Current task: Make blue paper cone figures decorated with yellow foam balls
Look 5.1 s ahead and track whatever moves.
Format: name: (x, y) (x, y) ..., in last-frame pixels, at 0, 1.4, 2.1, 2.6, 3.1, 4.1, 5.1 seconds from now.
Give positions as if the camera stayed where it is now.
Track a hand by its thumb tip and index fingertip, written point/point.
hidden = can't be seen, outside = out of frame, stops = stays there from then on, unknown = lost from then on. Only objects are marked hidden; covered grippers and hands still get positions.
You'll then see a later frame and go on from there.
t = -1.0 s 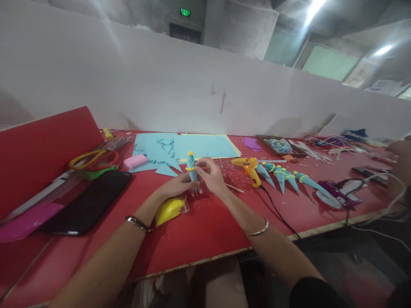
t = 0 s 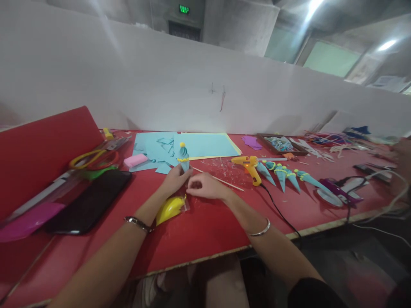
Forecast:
blue paper cone with yellow foam balls: (184, 160) (174, 154) (176, 155) stops
left hand: (193, 169)/(191, 170) (183, 161)/(183, 162) (184, 164)/(184, 164) (186, 166)/(186, 166) (187, 166)/(186, 166) (195, 167)/(190, 179) (193, 166)/(190, 176)
right hand: (189, 190)/(191, 192) (180, 196)/(180, 192) (181, 197)/(180, 198) (191, 179)/(189, 180) (192, 172)/(192, 174) (194, 169)/(188, 167) (201, 161)/(195, 159)

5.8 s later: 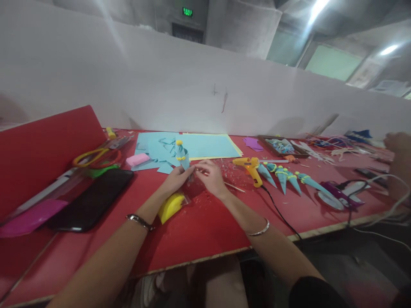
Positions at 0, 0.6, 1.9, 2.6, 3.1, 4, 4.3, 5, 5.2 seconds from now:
blue paper cone with yellow foam balls: (182, 157) (183, 157) (171, 155) (174, 156) (174, 157) (174, 157) (174, 159) stops
left hand: (196, 166)/(193, 179) (197, 168)/(192, 178) (192, 163)/(188, 171) (194, 165)/(189, 178) (197, 169)/(192, 175) (195, 167)/(189, 176) (195, 168)/(191, 176) (196, 169)/(194, 177) (196, 169)/(194, 176)
right hand: (195, 170)/(191, 168) (195, 171)/(193, 170) (199, 166)/(197, 167) (199, 165)/(196, 163) (195, 170)/(193, 171) (201, 163)/(200, 166) (201, 164)/(198, 162) (203, 161)/(204, 170) (200, 165)/(199, 167)

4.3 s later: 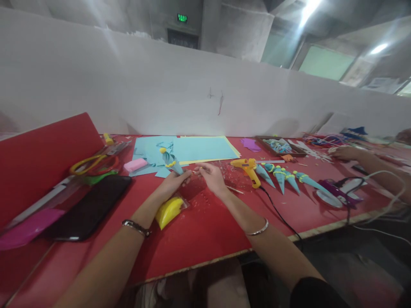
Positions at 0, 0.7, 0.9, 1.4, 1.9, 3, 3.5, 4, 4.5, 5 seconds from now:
blue paper cone with yellow foam balls: (172, 163) (172, 165) (172, 165) (173, 164) (173, 164) (176, 162) (188, 166) (190, 168) stops
left hand: (193, 171)/(189, 180) (194, 173)/(193, 180) (194, 173)/(193, 180) (194, 172)/(192, 181) (195, 174)/(191, 182) (196, 173)/(190, 183) (202, 183)/(193, 190) (203, 186)/(191, 196) stops
right hand: (199, 168)/(195, 166) (201, 164)/(202, 174) (198, 168)/(197, 171) (198, 167)/(195, 169) (196, 169)/(195, 172) (197, 169)/(193, 167) (195, 169)/(191, 169) (195, 169)/(192, 168) (197, 168)/(194, 166) (196, 168)/(194, 165)

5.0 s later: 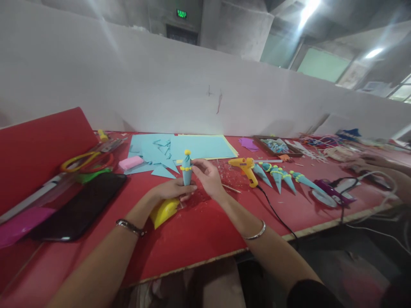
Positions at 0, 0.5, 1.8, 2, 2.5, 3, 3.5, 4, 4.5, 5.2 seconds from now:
blue paper cone with yellow foam balls: (186, 169) (188, 169) (183, 158) (183, 161) (191, 165) (194, 167) (194, 167) (193, 167) (182, 160) (180, 159)
left hand: (200, 188)/(187, 196) (201, 189)/(186, 199) (193, 169)/(189, 185) (196, 174)/(193, 183) (199, 178)/(195, 183) (200, 182)/(195, 186) (200, 183)/(196, 185) (200, 182)/(196, 186) (192, 171)/(192, 179) (189, 167)/(187, 176)
right hand: (193, 167)/(192, 164) (191, 169)/(192, 164) (198, 164)/(196, 161) (199, 163)/(197, 160) (199, 163)/(196, 160) (198, 164)/(195, 162) (201, 162)/(199, 162) (200, 162)/(199, 162) (212, 172)/(206, 166) (204, 174)/(199, 171)

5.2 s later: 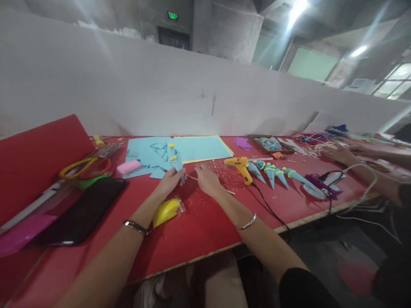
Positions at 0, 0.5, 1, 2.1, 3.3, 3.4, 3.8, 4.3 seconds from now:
blue paper cone with yellow foam balls: (176, 161) (177, 160) (179, 160) (181, 160) (173, 157) (173, 157) (171, 155) (190, 161)
left hand: (185, 168)/(184, 177) (187, 169)/(185, 178) (188, 171)/(186, 175) (191, 177)/(189, 177) (192, 171)/(188, 170) (191, 171)/(187, 171) (186, 168)/(182, 171) (195, 176)/(190, 179)
right hand: (200, 175)/(195, 172) (206, 161)/(209, 157) unknown

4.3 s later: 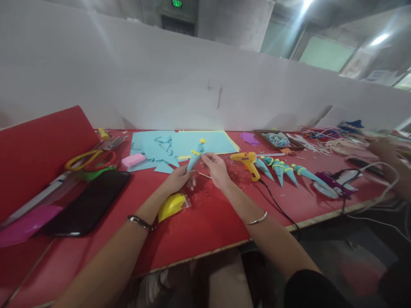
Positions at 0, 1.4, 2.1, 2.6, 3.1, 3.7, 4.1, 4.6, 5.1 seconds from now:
left hand: (200, 171)/(196, 174) (199, 166)/(198, 183) (202, 168)/(199, 185) (202, 169)/(198, 184) stops
right hand: (202, 157)/(203, 157) (202, 157)/(196, 154) (200, 159)/(195, 156) (200, 160)/(198, 159) (201, 157)/(201, 156) (200, 157)/(198, 152) stops

